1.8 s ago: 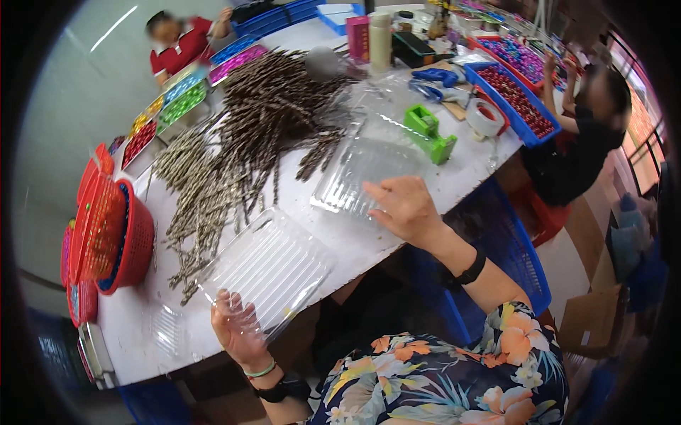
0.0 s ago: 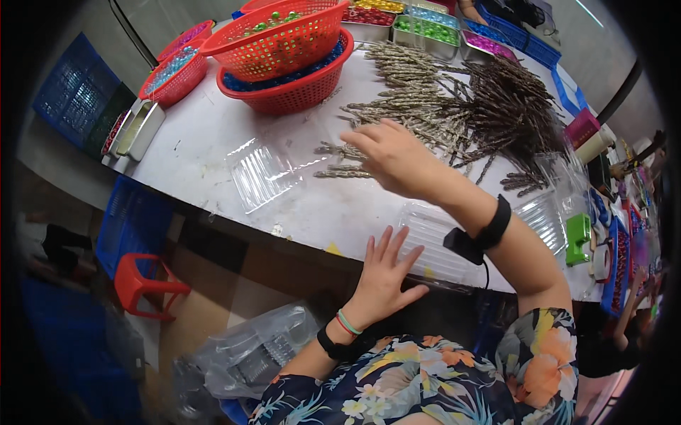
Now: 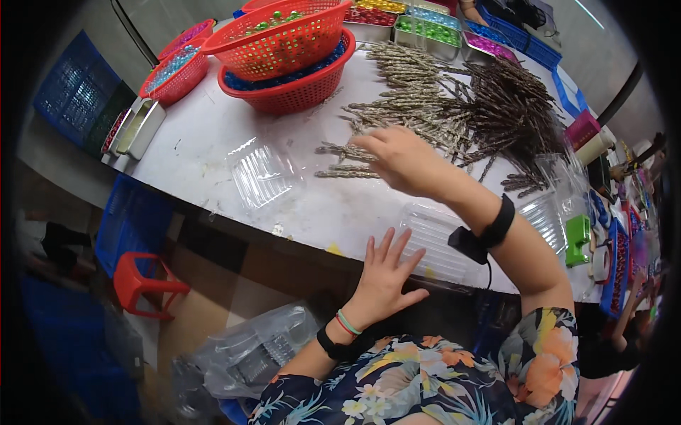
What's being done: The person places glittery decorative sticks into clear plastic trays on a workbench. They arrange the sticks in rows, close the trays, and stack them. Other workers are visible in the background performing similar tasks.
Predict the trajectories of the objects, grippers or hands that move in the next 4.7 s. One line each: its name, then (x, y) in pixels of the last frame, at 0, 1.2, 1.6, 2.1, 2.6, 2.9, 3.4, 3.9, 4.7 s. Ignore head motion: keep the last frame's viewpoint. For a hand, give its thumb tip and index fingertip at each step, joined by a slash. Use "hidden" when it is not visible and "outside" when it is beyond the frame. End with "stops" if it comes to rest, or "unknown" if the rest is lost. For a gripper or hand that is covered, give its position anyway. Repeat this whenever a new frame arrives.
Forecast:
clear ribbed plastic tray: (438, 244) (438, 244) (418, 232) (418, 227) (415, 234) (416, 235) (418, 229) (412, 232) (410, 228)
gold glitter twisted stick: (347, 174) (440, 192) (423, 254) (417, 259) stops
gold glitter twisted stick: hidden (405, 187) (405, 187) (405, 187) (406, 186) (420, 179) (417, 255) stops
left hand: (422, 291)/(422, 250) (395, 275)/(393, 243) (390, 273)/(391, 244) (390, 273)/(387, 260) (382, 270)/(382, 264) (384, 270)/(380, 258) (391, 269)/(385, 242) (386, 272)/(384, 260) (386, 271)/(383, 259)
right hand: (374, 164)/(360, 147) (440, 198)/(441, 189) (424, 261)/(422, 254) (419, 262)/(420, 259) (420, 180)/(420, 178) (429, 199)/(427, 195) (436, 257)/(434, 252) (425, 173)/(424, 172) (446, 145)/(441, 149)

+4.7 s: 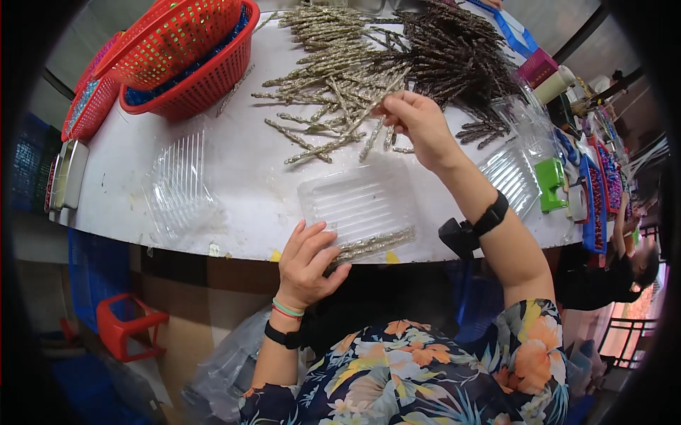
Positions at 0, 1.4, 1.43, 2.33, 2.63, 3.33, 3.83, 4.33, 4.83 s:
gold glitter twisted stick: (375, 106) (370, 234) stops
gold glitter twisted stick: (375, 133) (375, 133) (375, 133) (387, 213) (392, 214) (363, 227) (369, 227) stops
gold glitter twisted stick: (325, 149) (325, 149) (325, 149) (325, 149) (325, 149) (325, 149) (325, 149) (325, 149) (315, 170)
left hand: (343, 262)/(335, 252) (346, 261)/(343, 239) (346, 261)/(343, 239) (347, 261)/(342, 237) (345, 258)/(339, 236) (347, 257)/(324, 228) (342, 257)/(340, 228) stops
right hand: (381, 106)/(376, 111) (372, 179)/(368, 177) (371, 157)/(366, 155) (395, 221)/(395, 209) (398, 222)/(402, 213) (357, 230)/(356, 219) (350, 168)/(352, 166) (399, 223)/(402, 221) (357, 164)/(358, 158)

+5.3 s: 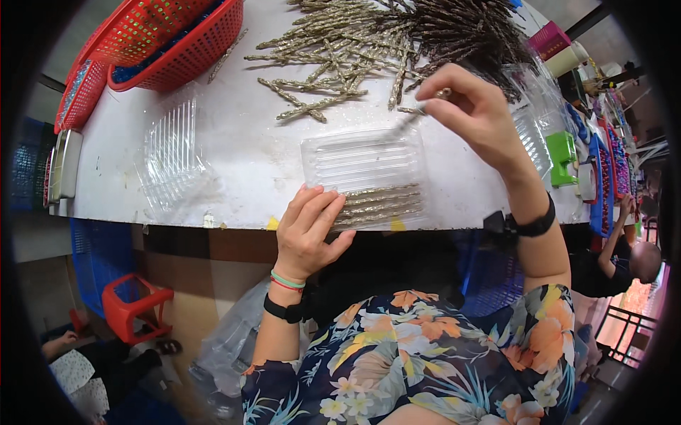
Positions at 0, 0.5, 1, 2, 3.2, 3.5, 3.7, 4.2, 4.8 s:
gold glitter twisted stick: (417, 115) (359, 165) (362, 184) (372, 188) stops
gold glitter twisted stick: (319, 104) (319, 104) (319, 104) (367, 147) (370, 184) stops
gold glitter twisted stick: (292, 100) (292, 100) (292, 100) (292, 100) (292, 100) (298, 101) (358, 99) (472, 165) (332, 211)
right hand: (425, 107)/(417, 95) (356, 175)/(346, 154) (344, 185)/(346, 180) (400, 145)/(398, 141) (359, 133)/(357, 132) (330, 114)/(333, 112) (387, 95)/(387, 91) (489, 140)/(482, 133) (350, 210)/(342, 200)

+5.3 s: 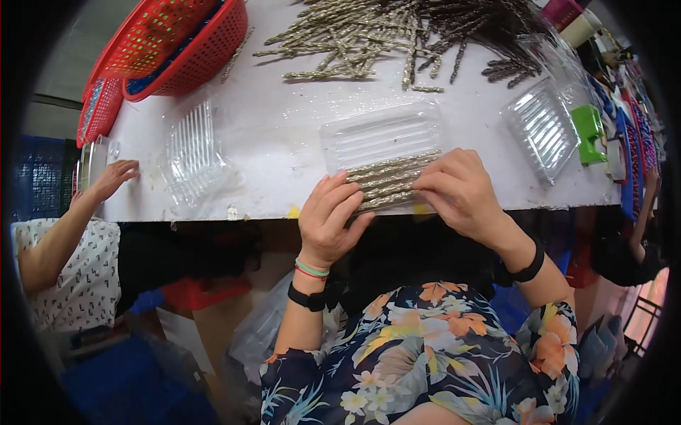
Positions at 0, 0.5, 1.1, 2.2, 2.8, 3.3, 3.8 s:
clear ribbed plastic tray: (384, 158) (384, 158) (388, 166) (428, 160) (431, 165) (463, 180) (463, 180)
stack of clear plastic trays: (543, 130) (543, 130) (565, 122) (557, 125) stops
dark brown glitter twisted stick: hidden hidden hidden (486, 77) (458, 95) (473, 92) (475, 122)
dark brown glitter twisted stick: hidden hidden hidden hidden (460, 81) (480, 75) (476, 114)
left hand: (369, 210)/(361, 195) (367, 213)/(359, 197) (358, 215)/(351, 200) (395, 208)/(395, 189) (400, 214)/(402, 194) (443, 230)/(437, 171) (439, 233)/(430, 176)
right hand: (423, 193)/(421, 185) (421, 201)/(422, 198) (505, 160)/(518, 118) (501, 83)/(491, 64) (477, 87)/(470, 80) (493, 76)/(497, 67) (481, 133)/(481, 119)

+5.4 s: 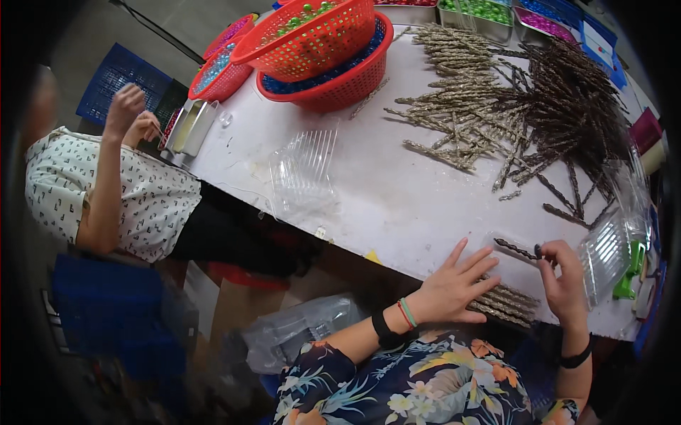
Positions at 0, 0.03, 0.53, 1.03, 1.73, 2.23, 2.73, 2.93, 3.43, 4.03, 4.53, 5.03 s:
dark brown glitter twisted stick: (539, 253) (538, 256) (517, 252) (544, 257) (551, 254) (520, 259) stops
dark brown glitter twisted stick: (569, 218) (569, 218) (569, 218) (569, 218) (569, 218) (569, 218) (559, 194) (552, 235) (514, 265) (521, 265) stops
dark brown glitter twisted stick: (558, 194) (558, 194) (558, 194) (558, 194) (558, 194) (558, 194) (558, 194) (558, 194) (558, 194) (550, 204) (540, 244) (525, 253)
right hand: (540, 262)/(543, 253) (539, 265)/(542, 256) (520, 265)/(522, 259) (538, 265)/(542, 258) (545, 259)/(547, 253) (521, 267)/(525, 265) (560, 212)/(561, 207) (553, 248)/(552, 237) (515, 268)/(516, 263) (559, 214)/(560, 210) (548, 259)/(549, 252) (531, 270)/(533, 261)

